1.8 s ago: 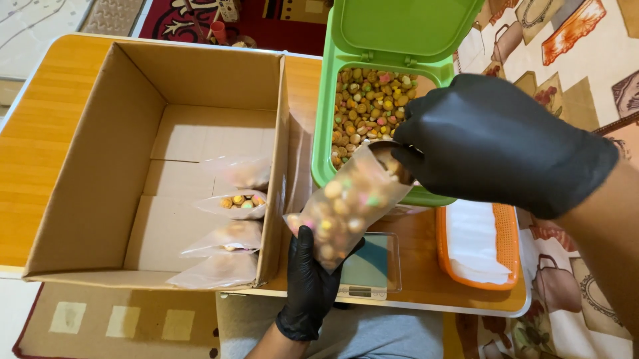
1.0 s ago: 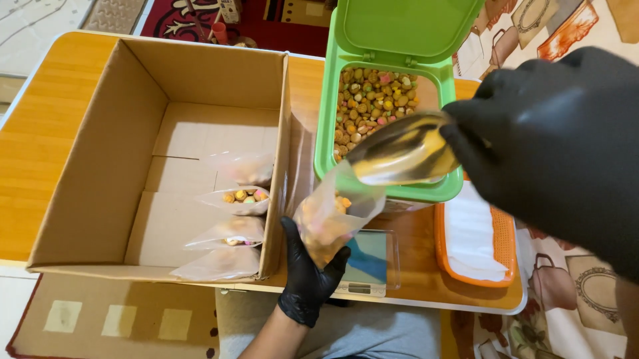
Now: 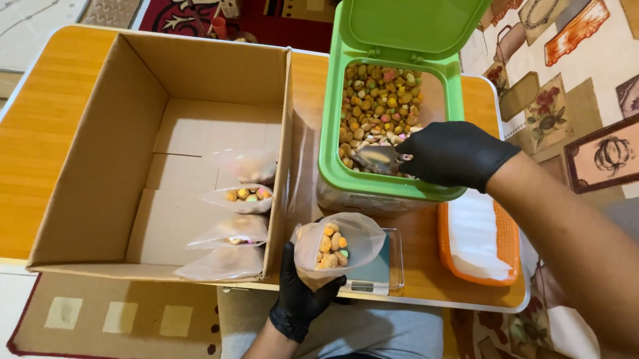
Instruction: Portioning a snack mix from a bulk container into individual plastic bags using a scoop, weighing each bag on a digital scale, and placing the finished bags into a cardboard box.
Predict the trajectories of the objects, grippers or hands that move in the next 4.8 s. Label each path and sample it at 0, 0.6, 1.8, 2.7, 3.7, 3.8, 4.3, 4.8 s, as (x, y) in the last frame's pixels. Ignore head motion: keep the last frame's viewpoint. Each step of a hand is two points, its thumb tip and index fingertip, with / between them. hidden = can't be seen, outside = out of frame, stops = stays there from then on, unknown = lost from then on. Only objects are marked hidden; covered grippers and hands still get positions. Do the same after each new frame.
translucent plastic snack bag: (332, 248) (342, 247) (388, 306) (384, 261) stops
left hand: (289, 244)/(332, 231) (328, 261)/(329, 232) (343, 269)/(363, 269) (339, 250)/(333, 233) (337, 249)/(332, 234) (338, 247)/(329, 233) (330, 261)/(325, 236) (332, 266)/(328, 242)
right hand: (406, 168)/(415, 168) (402, 283)/(374, 244) (421, 296)/(388, 278) (418, 244)/(402, 229) (434, 252)/(426, 219) (442, 255)/(439, 221) (456, 266)/(455, 242) (452, 270)/(453, 248)

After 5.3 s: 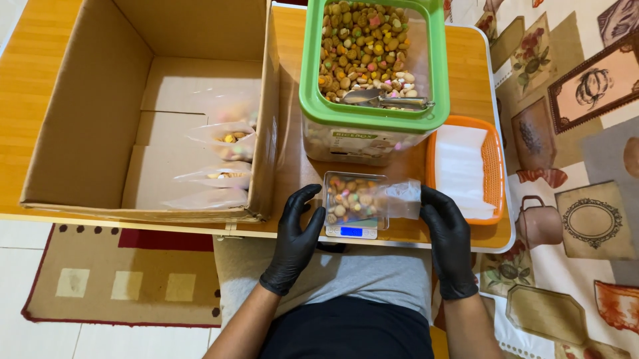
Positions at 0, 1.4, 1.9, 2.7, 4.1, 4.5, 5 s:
translucent plastic snack bag: (368, 199) (375, 188) (346, 199) (328, 201) (319, 173) (323, 170) (320, 176)
metal scoop: (378, 99) (378, 99) (378, 99) (365, 94) (353, 95) (344, 100) (359, 81)
left hand: (322, 208)/(318, 185) (327, 225)/(339, 252) (314, 192)/(354, 186) (288, 195)/(322, 188) (291, 175)/(320, 165) (291, 171)/(321, 166) (287, 179)/(317, 175)
right hand: (426, 205)/(427, 186) (393, 176)/(394, 175) (368, 211)/(368, 190) (380, 109)/(384, 103) (372, 76)/(382, 89) (355, 99)/(367, 106) (377, 47)/(393, 68)

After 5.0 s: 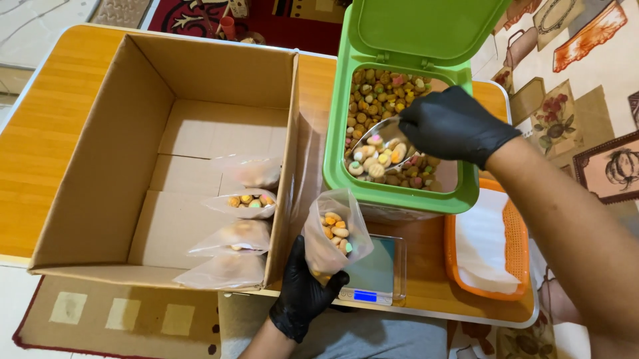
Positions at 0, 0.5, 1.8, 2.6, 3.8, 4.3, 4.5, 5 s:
translucent plastic snack bag: (334, 231) (343, 228) (344, 228) (344, 224) (352, 251) (358, 276) (366, 283) (385, 307)
metal scoop: (383, 150) (408, 119) (410, 173) (407, 176) (406, 169) stops
left hand: (303, 239)/(332, 231) (307, 240)/(326, 226) (310, 237)/(331, 222) (311, 234)/(331, 218) (312, 251)/(337, 242) (320, 267)/(344, 250) (325, 270)/(347, 261) (346, 282)/(353, 260)
right hand: (404, 120)/(419, 139) (435, 99)/(457, 116) (426, 142)/(449, 155) (449, 126)/(474, 160) (396, 228)/(435, 239) (415, 262)/(439, 279) (420, 265)/(449, 285) (407, 292)/(378, 286)

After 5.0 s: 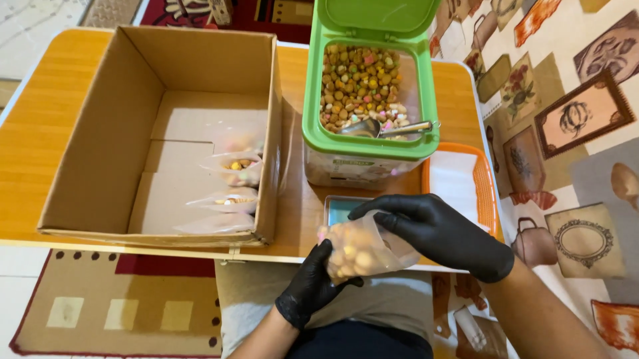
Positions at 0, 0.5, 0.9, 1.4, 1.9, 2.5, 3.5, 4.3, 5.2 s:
translucent plastic snack bag: (364, 247) (380, 223) (366, 222) (366, 223) (366, 223) (366, 223) (364, 221) (372, 179) (395, 120)
left hand: (332, 239)/(338, 223) (323, 241)/(324, 242) (326, 229)/(322, 218) (326, 228)/(320, 217) (322, 233)/(317, 212) (323, 233)/(318, 213) (320, 235)/(318, 217) (385, 204)/(377, 176) (365, 133)/(376, 106)
right hand: (376, 215)/(353, 219) (409, 197)/(392, 197) (403, 204)/(389, 190) (412, 213)/(400, 186) (427, 217)/(430, 193) (427, 218)/(427, 199) (396, 206)/(396, 210) (403, 182)/(436, 100) (393, 149)/(402, 91)

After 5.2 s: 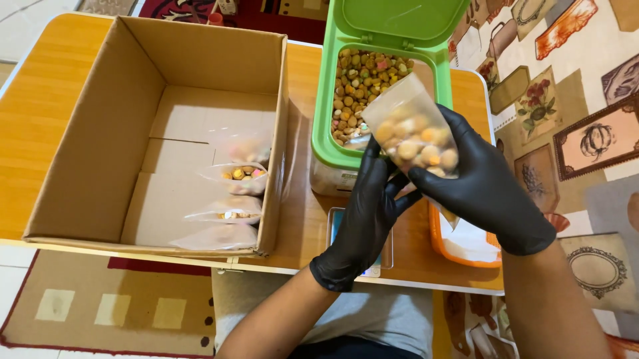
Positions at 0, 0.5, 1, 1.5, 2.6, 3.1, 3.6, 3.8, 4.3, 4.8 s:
translucent plastic snack bag: (415, 138) (420, 140) (416, 140) (418, 140) (389, 274) (389, 280) (394, 300) (385, 279) (409, 257) (379, 238)
left hand: (386, 153)/(397, 121) (389, 151)/(408, 124) (381, 143)/(401, 118) (381, 135)/(409, 117) (380, 281)/(395, 247) (372, 304)/(379, 249) (367, 316)/(383, 265) (346, 280)/(363, 257) (327, 245)/(338, 241) (329, 233)/(324, 216)
right hand: (413, 169)/(425, 106) (413, 168)/(417, 108) (414, 167)/(414, 113) (417, 168)/(418, 116) (439, 255)/(435, 251) (432, 269)/(417, 226) (402, 264)/(388, 256) (407, 242)/(389, 239) (445, 238)/(415, 226) (414, 228)/(405, 214)

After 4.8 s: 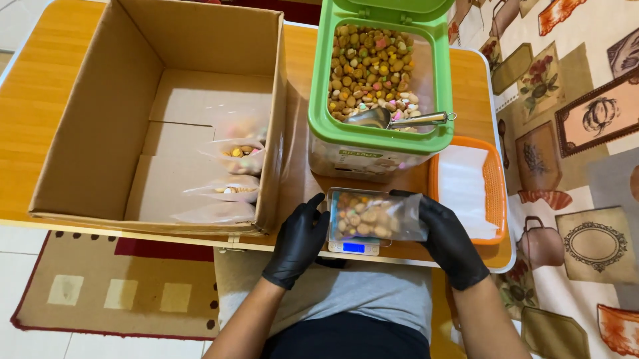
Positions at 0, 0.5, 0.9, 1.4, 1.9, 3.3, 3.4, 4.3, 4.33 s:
left hand: (328, 212)/(322, 196) (329, 213)/(327, 197) (323, 215)/(317, 194) (331, 220)/(324, 192) (331, 220)/(326, 194) (331, 221)/(328, 198) (331, 222)/(328, 199) (389, 253)/(390, 198) (391, 253)/(392, 201)
right hand: (412, 206)/(403, 193) (407, 197)/(403, 184) (435, 207)/(436, 181) (423, 212)/(429, 186) (424, 214)/(431, 188) (420, 218)/(421, 210) (418, 216)/(419, 210) (425, 208)/(413, 204) (422, 204)/(411, 199)

